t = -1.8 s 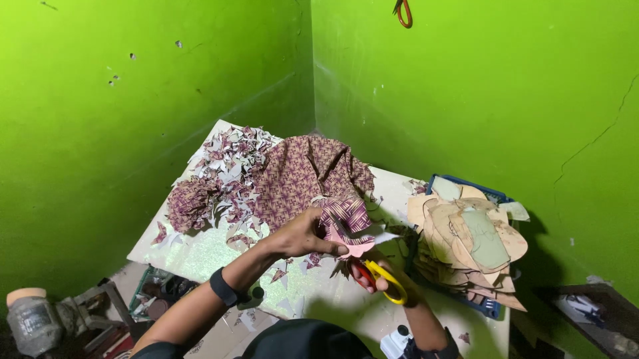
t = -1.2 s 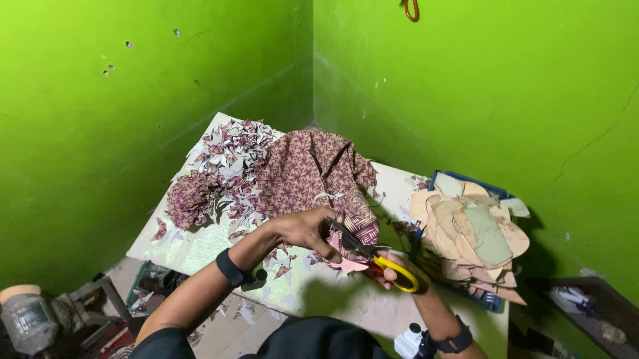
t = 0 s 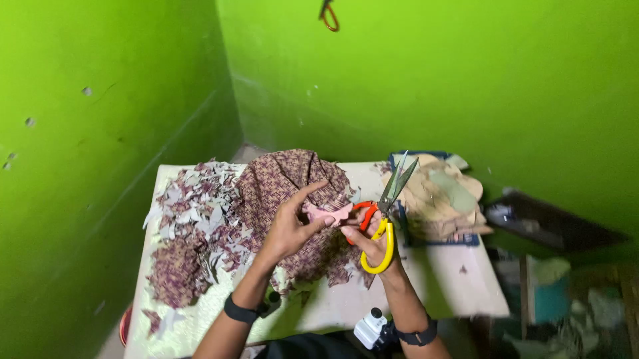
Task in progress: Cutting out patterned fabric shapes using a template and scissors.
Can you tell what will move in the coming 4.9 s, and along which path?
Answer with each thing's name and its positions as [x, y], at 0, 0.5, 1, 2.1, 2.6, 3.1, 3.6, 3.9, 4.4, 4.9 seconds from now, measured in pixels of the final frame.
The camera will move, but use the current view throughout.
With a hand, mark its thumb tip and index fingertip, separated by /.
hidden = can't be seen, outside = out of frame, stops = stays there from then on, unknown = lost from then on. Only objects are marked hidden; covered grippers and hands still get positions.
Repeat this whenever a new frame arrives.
scissors with red and yellow handles: [382, 212] [361, 241] [353, 239] [364, 250] [405, 236] [438, 227] [440, 209] [439, 207] [438, 207] [433, 207]
pink template with patterned fabric piece: [329, 213] [321, 248] [315, 254] [321, 273] [366, 258] [404, 244] [409, 228] [410, 225] [408, 223] [408, 220]
left hand: [331, 223]/[325, 183] [320, 256]/[324, 239] [312, 252]/[316, 248] [322, 273]/[322, 268] [368, 258]/[365, 254] [403, 249]/[399, 245] [414, 233]/[406, 228] [407, 224]/[403, 226] [410, 227]/[405, 224] [416, 231]/[408, 222]
right hand: [347, 233]/[360, 221] [331, 248]/[345, 242] [324, 247]/[337, 241] [333, 265]/[346, 258] [376, 253]/[389, 247] [412, 246]/[425, 236] [417, 224]/[429, 219] [420, 229]/[429, 221] [418, 228]/[426, 221] [416, 224]/[425, 214]

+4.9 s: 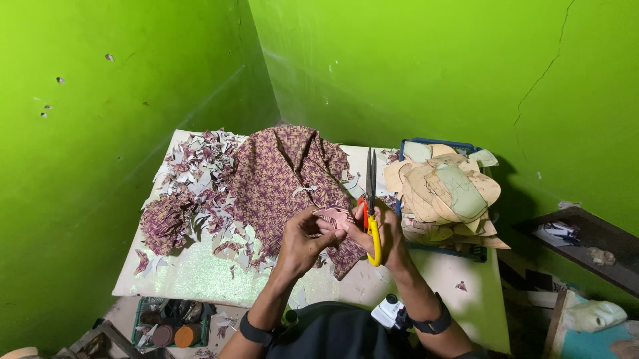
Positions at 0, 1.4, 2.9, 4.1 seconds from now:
scissors with red and yellow handles: [370, 209] [372, 210] [374, 217] [255, 199]
pink template with patterned fabric piece: [336, 218] [337, 218] [337, 234] [227, 210]
left hand: [340, 231]/[336, 220] [339, 222]/[334, 215] [328, 232]/[332, 226] [218, 208]/[226, 203]
right hand: [346, 225]/[359, 216] [348, 225]/[362, 217] [348, 238]/[360, 231] [233, 217]/[243, 209]

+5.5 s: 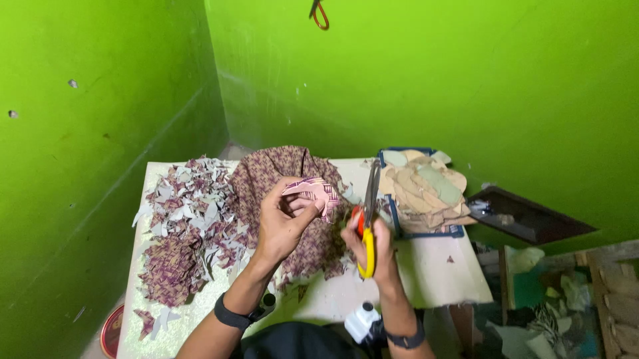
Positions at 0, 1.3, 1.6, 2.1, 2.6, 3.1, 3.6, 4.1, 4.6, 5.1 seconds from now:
scissors with red and yellow handles: [367, 222] [353, 230] [353, 230] [360, 232] [358, 234] [361, 236] stops
pink template with patterned fabric piece: [318, 192] [331, 172] [332, 171] [329, 170] [336, 174] [338, 175] [334, 175] [341, 183] [350, 184] [347, 187]
left hand: [321, 203]/[313, 185] [339, 180]/[324, 171] [339, 178]/[325, 169] [334, 177]/[323, 165] [343, 182]/[333, 171] [345, 186]/[336, 173] [341, 186]/[335, 171] [347, 194]/[341, 181] [356, 198]/[349, 183] [355, 199]/[347, 186]
right hand: [344, 232]/[355, 226] [349, 246]/[356, 218] [349, 244]/[339, 224] [360, 249]/[344, 234] [356, 250]/[345, 239] [359, 258]/[346, 244] [359, 255]/[352, 246] [358, 259]/[349, 242] [363, 259]/[352, 244] [359, 258]/[354, 251]

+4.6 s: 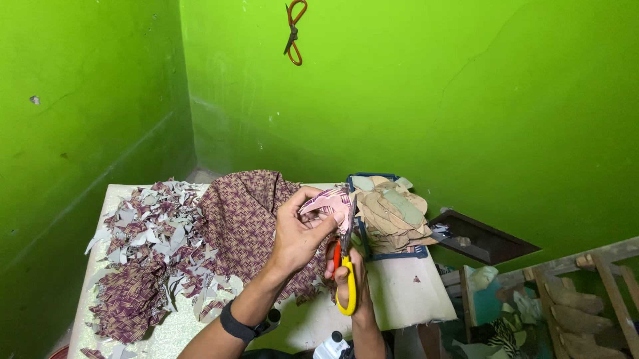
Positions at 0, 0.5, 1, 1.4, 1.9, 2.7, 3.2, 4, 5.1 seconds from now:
scissors with red and yellow handles: [345, 253] [345, 254] [361, 255] [378, 255] [371, 261] [329, 274] [336, 270] [340, 267] [375, 266]
pink template with patterned fabric piece: [332, 202] [329, 206] [326, 215] [324, 241] [321, 233] [312, 220] [315, 220] [321, 224] [327, 261]
left hand: [337, 215]/[331, 202] [336, 217]/[329, 205] [329, 227]/[329, 211] [328, 259]/[329, 244] [323, 241]/[323, 234] [316, 227]/[316, 218] [320, 227]/[321, 219] [325, 233]/[324, 227] [331, 267]/[332, 261]
right hand: [344, 275]/[332, 262] [340, 275]/[334, 269] [358, 268]/[343, 257] [339, 256]/[353, 251] [338, 259]/[351, 260] [325, 290]/[317, 278] [336, 293]/[325, 279] [337, 292]/[330, 273] [342, 265]/[355, 264]

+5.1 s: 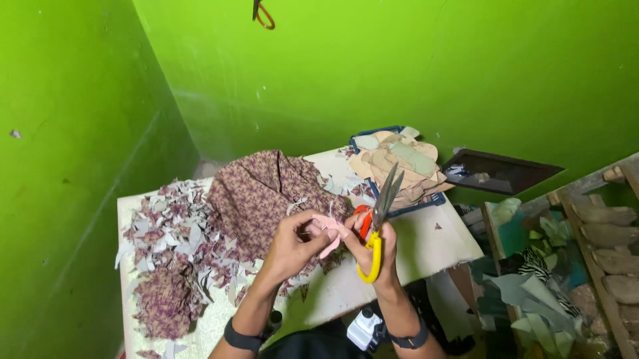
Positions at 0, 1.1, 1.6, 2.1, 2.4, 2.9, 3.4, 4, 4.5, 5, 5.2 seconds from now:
scissors with red and yellow handles: [376, 226] [334, 243] [335, 244] [342, 249] [342, 250] [347, 245] [380, 223] [394, 201] [404, 180] [406, 165] [409, 160]
pink template with patterned fabric piece: [327, 230] [308, 208] [304, 207] [309, 214] [309, 215] [323, 212] [341, 217] [372, 208] [380, 196] [387, 183] [387, 180]
left hand: [333, 235]/[332, 229] [310, 212]/[313, 208] [307, 211]/[308, 206] [311, 220]/[309, 214] [313, 223]/[310, 216] [326, 219]/[325, 212] [347, 224]/[344, 217] [371, 209]/[367, 203] [375, 200]/[372, 196] [390, 195]/[386, 181] [389, 195]/[386, 182]
right hand: [344, 231]/[357, 227] [341, 266]/[323, 255] [347, 270]/[333, 262] [347, 276]/[339, 259] [347, 278]/[340, 259] [350, 269]/[341, 257] [355, 241]/[365, 229] [374, 214]/[386, 202] [384, 195]/[392, 184] [388, 180]/[395, 171] [391, 174]/[398, 165]

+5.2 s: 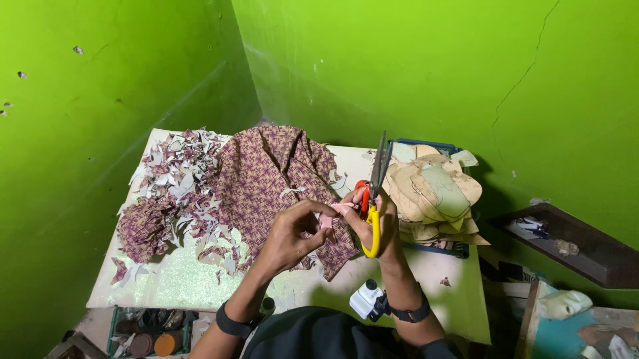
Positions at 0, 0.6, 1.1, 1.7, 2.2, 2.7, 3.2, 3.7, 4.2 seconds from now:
scissors with red and yellow handles: [373, 199] [385, 201] [380, 202] [380, 204] [381, 223] [321, 282] [258, 293] [222, 284] [216, 275]
pink template with patterned fabric piece: [334, 213] [331, 215] [329, 219] [324, 226] [319, 216] [283, 216] [221, 235] [170, 230] [149, 223]
left hand: [329, 231]/[332, 215] [322, 230]/[329, 213] [322, 237]/[337, 214] [319, 243]/[333, 215] [317, 234]/[328, 203] [282, 234]/[289, 200] [220, 255]/[226, 223] [170, 246]/[172, 213] [153, 241]/[152, 207]
right hand: [344, 208]/[357, 200] [354, 216]/[363, 203] [350, 213]/[363, 205] [348, 214]/[361, 206] [355, 227]/[366, 226] [301, 289]/[319, 283] [231, 308]/[256, 294] [194, 301]/[229, 288] [186, 304]/[227, 277]

